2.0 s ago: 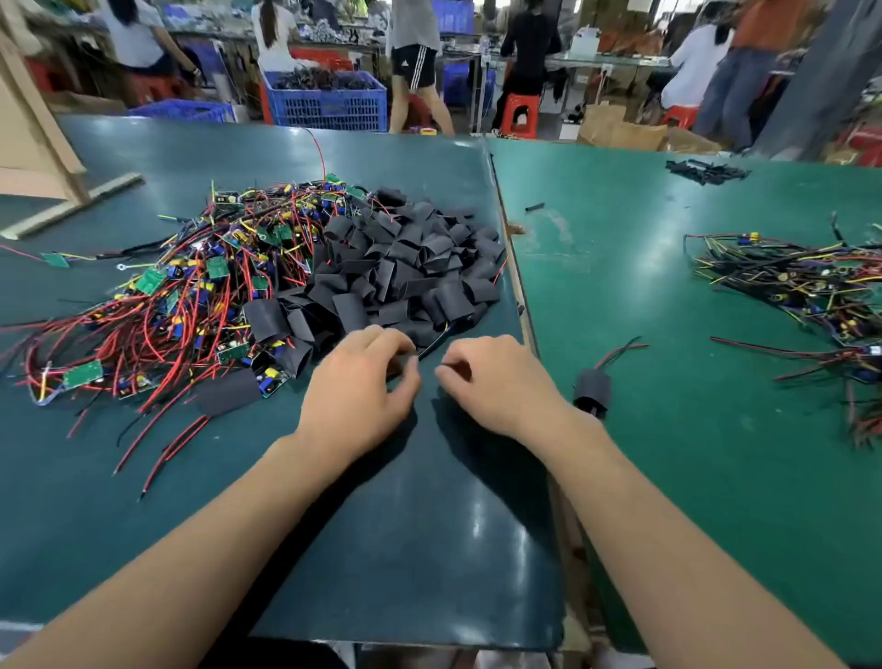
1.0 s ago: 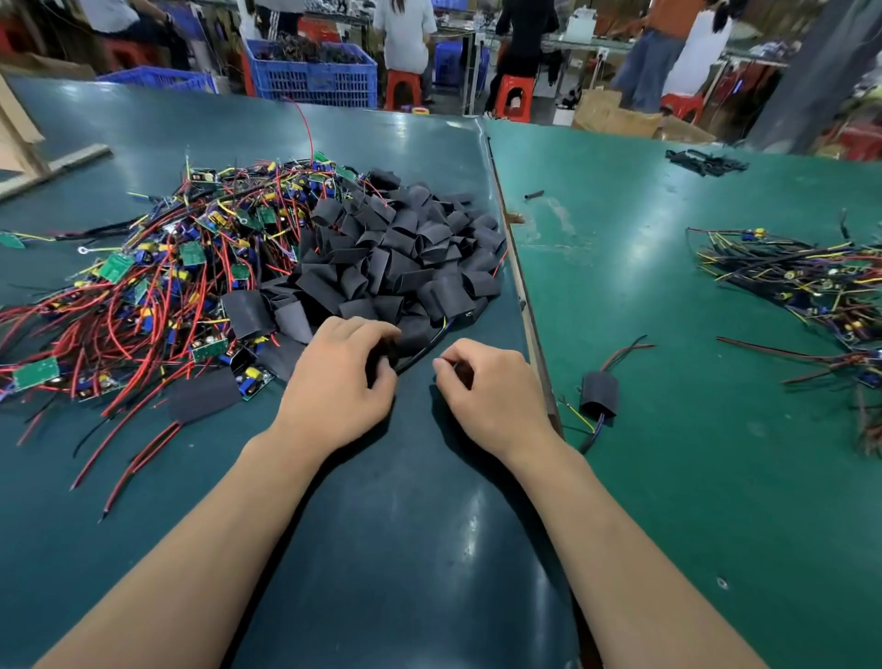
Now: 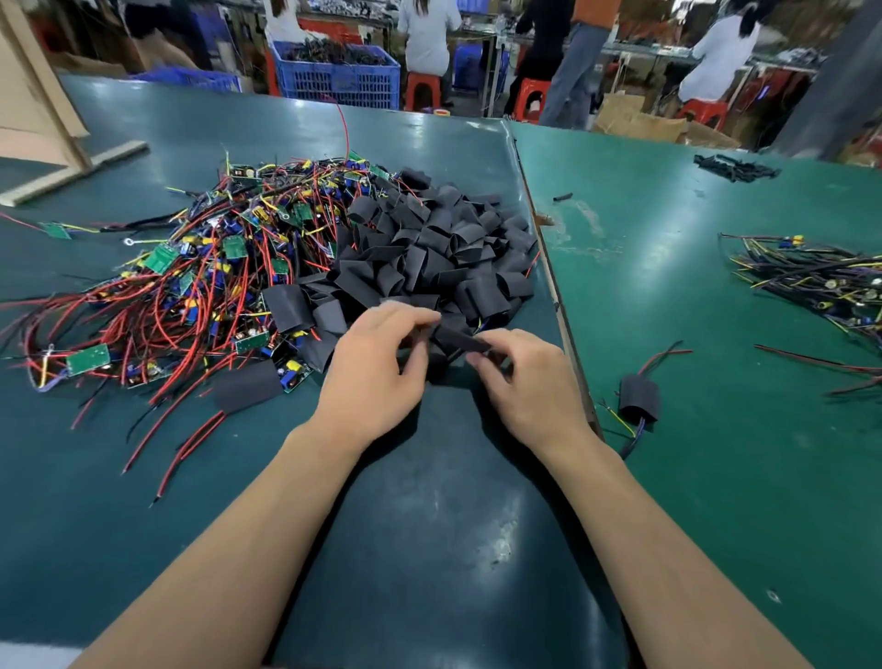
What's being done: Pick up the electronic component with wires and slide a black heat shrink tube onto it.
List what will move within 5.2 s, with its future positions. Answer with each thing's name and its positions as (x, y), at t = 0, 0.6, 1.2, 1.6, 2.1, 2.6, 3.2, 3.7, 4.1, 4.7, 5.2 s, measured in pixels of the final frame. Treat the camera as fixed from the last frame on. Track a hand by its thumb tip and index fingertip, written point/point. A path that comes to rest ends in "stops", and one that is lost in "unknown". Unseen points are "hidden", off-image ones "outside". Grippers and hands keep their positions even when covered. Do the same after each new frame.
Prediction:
small circuit board with wires: hidden hidden (193, 96) (490, 329) (492, 333) (490, 328) (500, 321) (504, 311) (506, 308) (615, 299) (625, 328)
black heat shrink tube: (459, 339) (464, 366) (464, 366) (464, 366) (464, 366) (464, 366) (464, 366) (464, 366) (464, 366) (473, 387) (456, 326)
left hand: (414, 346)/(435, 314) (270, 195)/(259, 185) (198, 86)/(199, 100) (494, 326)/(477, 316) (491, 323)/(497, 315) (469, 313)/(480, 314) (457, 303)/(465, 312) (460, 307)/(475, 301) (469, 316)/(477, 309) (466, 399)/(495, 358) (458, 340)/(457, 297)
right hand: (469, 353)/(468, 340) (475, 353)/(470, 342) (480, 347)/(471, 350) (502, 309)/(489, 307) (504, 315)/(506, 325) (521, 312)/(535, 310) (542, 307)/(550, 303) (550, 305)/(562, 301) (532, 310)/(530, 301) (584, 289)/(581, 276) (597, 304)/(624, 299)

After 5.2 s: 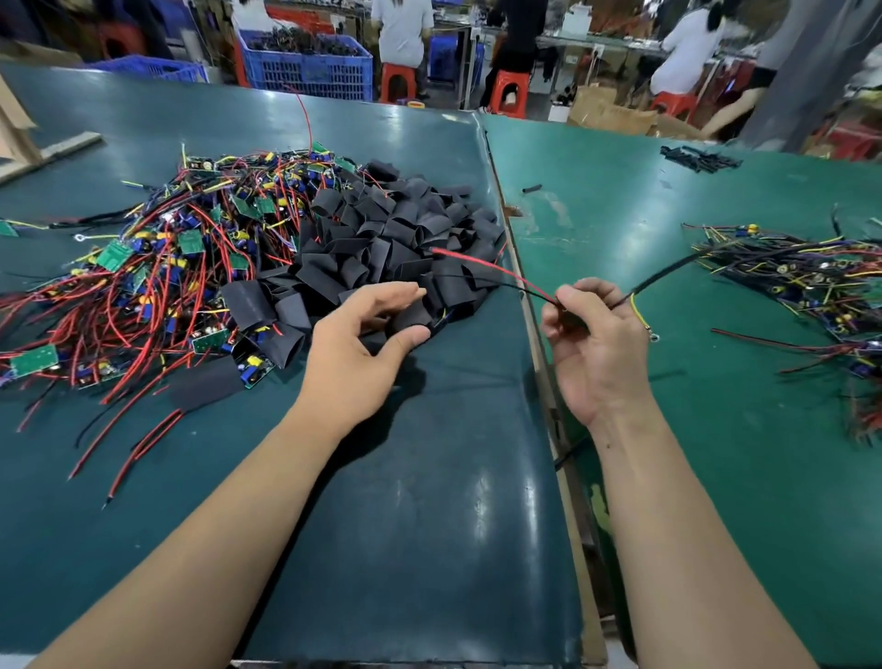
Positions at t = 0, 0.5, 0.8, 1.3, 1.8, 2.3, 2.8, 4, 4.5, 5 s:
small circuit board with wires: (582, 314) (573, 319) (571, 323) (570, 326) (513, 323) (468, 316) (452, 322) (457, 320) (506, 289) (608, 282)
black heat shrink tube: (409, 314) (396, 308) (396, 312) (410, 326) (432, 331) (438, 329) (437, 323) (447, 323) (501, 288) (608, 279)
left hand: (420, 330)/(418, 288) (407, 318)/(400, 276) (406, 322)/(404, 281) (414, 341)/(426, 304) (436, 348)/(448, 306) (446, 343)/(453, 303) (439, 335)/(447, 299) (457, 333)/(447, 303) (464, 330)/(430, 293) (437, 308)/(430, 298)
right hand: (555, 291)/(579, 286) (536, 317)/(543, 297) (532, 326)/(533, 315) (541, 330)/(534, 323) (489, 325)/(491, 305) (470, 328)/(481, 313) (460, 322)/(463, 308) (475, 319)/(476, 313) (526, 286)/(532, 305) (594, 297)/(593, 299)

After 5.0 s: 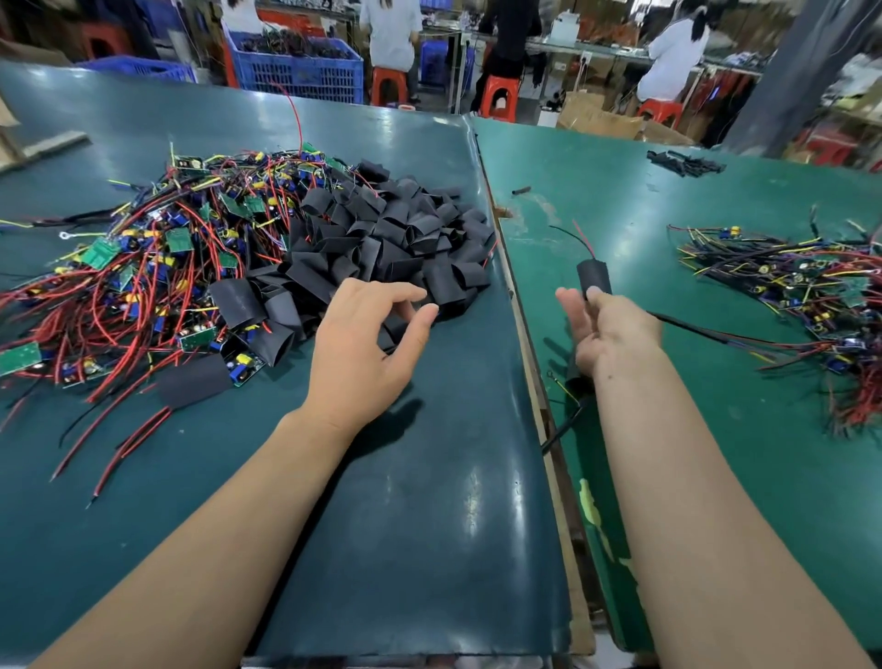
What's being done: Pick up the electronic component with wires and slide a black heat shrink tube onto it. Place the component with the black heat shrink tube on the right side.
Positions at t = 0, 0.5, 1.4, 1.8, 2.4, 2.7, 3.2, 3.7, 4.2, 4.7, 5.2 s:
small circuit board with wires: (594, 280) (573, 285) (544, 291) stops
black heat shrink tube: (594, 277) (573, 282) (544, 288) stops
wired component in black sleeve: (580, 385) (580, 385) (580, 385) (580, 385) (576, 393) (626, 385) (574, 277) (576, 275) (575, 285) (575, 294) (575, 294)
left hand: (426, 305)/(420, 295) (418, 306)/(420, 314) (422, 309)/(424, 306) (423, 310)/(425, 307) (422, 313)/(425, 306) (422, 313)/(425, 305) (421, 311)/(424, 306) (419, 309)/(424, 304) (419, 310)/(424, 308) (337, 277)/(326, 262) (278, 261)/(258, 250)
right hand: (580, 296)/(580, 298) (527, 273)/(523, 283) (536, 314)/(547, 287) (564, 305)/(547, 287) (546, 380)/(578, 371) (585, 366)/(590, 360) (557, 278)/(565, 266) (556, 290)/(575, 272) (520, 295)/(551, 298) (398, 308)/(418, 312) (384, 340)/(394, 358)

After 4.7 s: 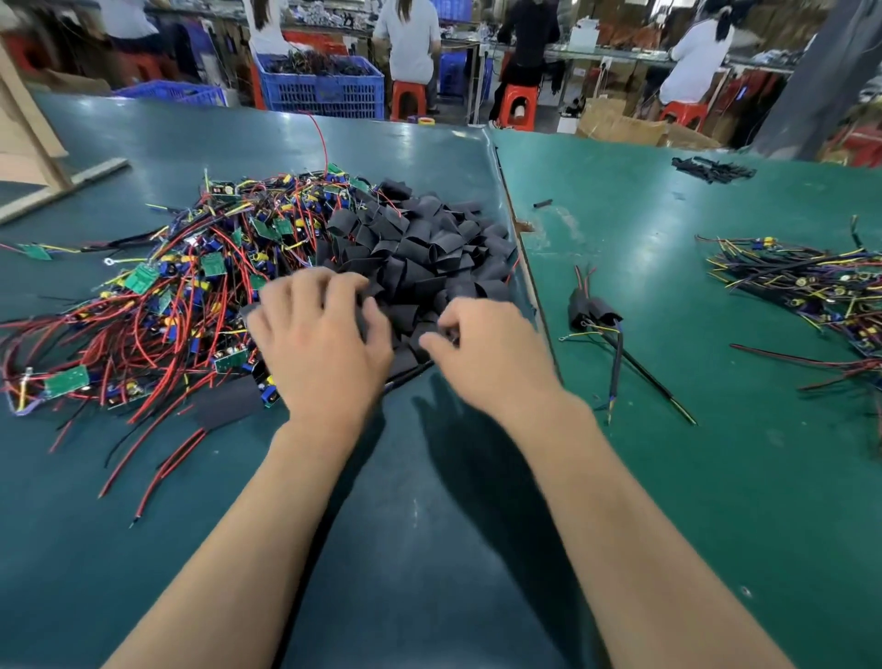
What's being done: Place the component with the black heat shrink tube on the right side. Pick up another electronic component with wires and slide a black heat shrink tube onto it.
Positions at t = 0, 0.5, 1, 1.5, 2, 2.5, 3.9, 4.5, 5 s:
small circuit board with wires: hidden hidden hidden hidden hidden (252, 199) (569, 311) (568, 302) (585, 313)
black heat shrink tube: (401, 361) (401, 361) (401, 361) (401, 361) (401, 361) (401, 361) hidden (402, 368) (401, 383)
left hand: (364, 301)/(354, 286) (307, 284)/(289, 274) (283, 279)/(258, 272) (267, 304)/(256, 274) (235, 257)/(228, 242) (262, 200)/(265, 206) (411, 339)/(397, 315) (424, 366)/(413, 348) (426, 381)/(431, 359)
right hand: (424, 330)/(443, 333) (410, 362)/(420, 379) (414, 360)/(421, 378) (420, 356)/(427, 377) (422, 353)/(426, 377) (424, 351)/(430, 375) (533, 307)/(537, 305) (536, 303)/(547, 281) (544, 301)/(549, 301)

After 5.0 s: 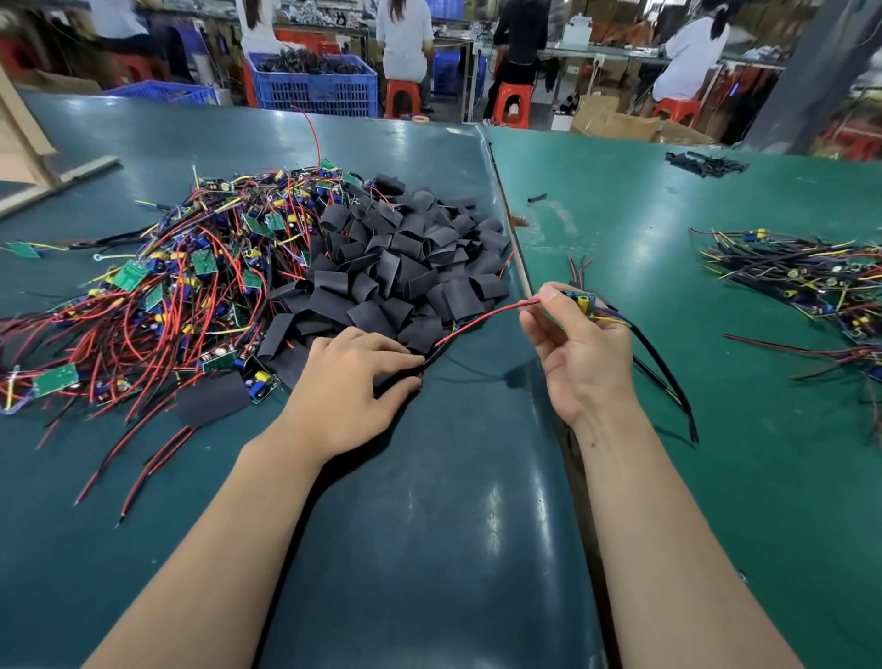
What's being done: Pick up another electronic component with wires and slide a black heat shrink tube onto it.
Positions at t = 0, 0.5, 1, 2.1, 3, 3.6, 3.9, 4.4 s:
small circuit board with wires: (580, 303) (580, 306) (539, 304) (466, 316) (466, 320) (465, 320) (477, 312) (462, 316)
black heat shrink tube: (395, 377) (410, 337) (422, 343) (435, 335) (434, 333) (434, 336) (444, 326) (432, 329)
left hand: (421, 374)/(425, 352) (426, 346)/(415, 305) (442, 357)/(432, 317) (444, 350)/(448, 306) (448, 343)/(454, 300) (451, 345)/(455, 305) (445, 333)/(451, 306) (445, 341)/(441, 301)
right hand: (538, 292)/(544, 292) (540, 295)/(545, 294) (500, 302)/(529, 285) (464, 314)/(462, 303) (477, 321)/(484, 309) (476, 317)/(486, 316) (489, 306)/(505, 309) (474, 322)/(490, 324)

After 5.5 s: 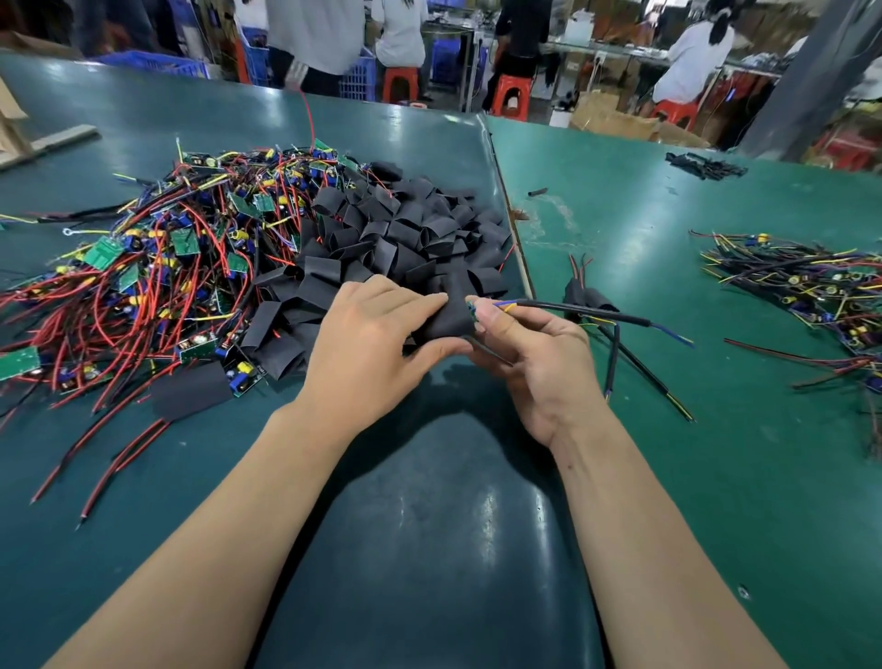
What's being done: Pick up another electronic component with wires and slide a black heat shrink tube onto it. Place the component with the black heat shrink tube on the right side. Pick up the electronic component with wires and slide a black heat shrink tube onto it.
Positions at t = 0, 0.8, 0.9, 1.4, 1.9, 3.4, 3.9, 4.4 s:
small circuit board with wires: (466, 316) (612, 286) (614, 279) hidden hidden (602, 296) stops
black heat shrink tube: (448, 317) (611, 284) (613, 278) hidden hidden (601, 292) stops
left hand: (469, 342)/(436, 300) (436, 306)/(422, 282) (436, 305)/(424, 286) (411, 304)/(410, 302) (392, 321)/(371, 299) (237, 270)/(220, 258) (229, 260)/(220, 250) (178, 102)/(183, 138)
right hand: (472, 311)/(473, 310) (615, 288)/(611, 298) (615, 282)/(616, 291) (606, 290)/(570, 275) (515, 268)/(507, 271) (423, 332)/(416, 340) (425, 332)/(417, 343) (443, 329)/(429, 335)

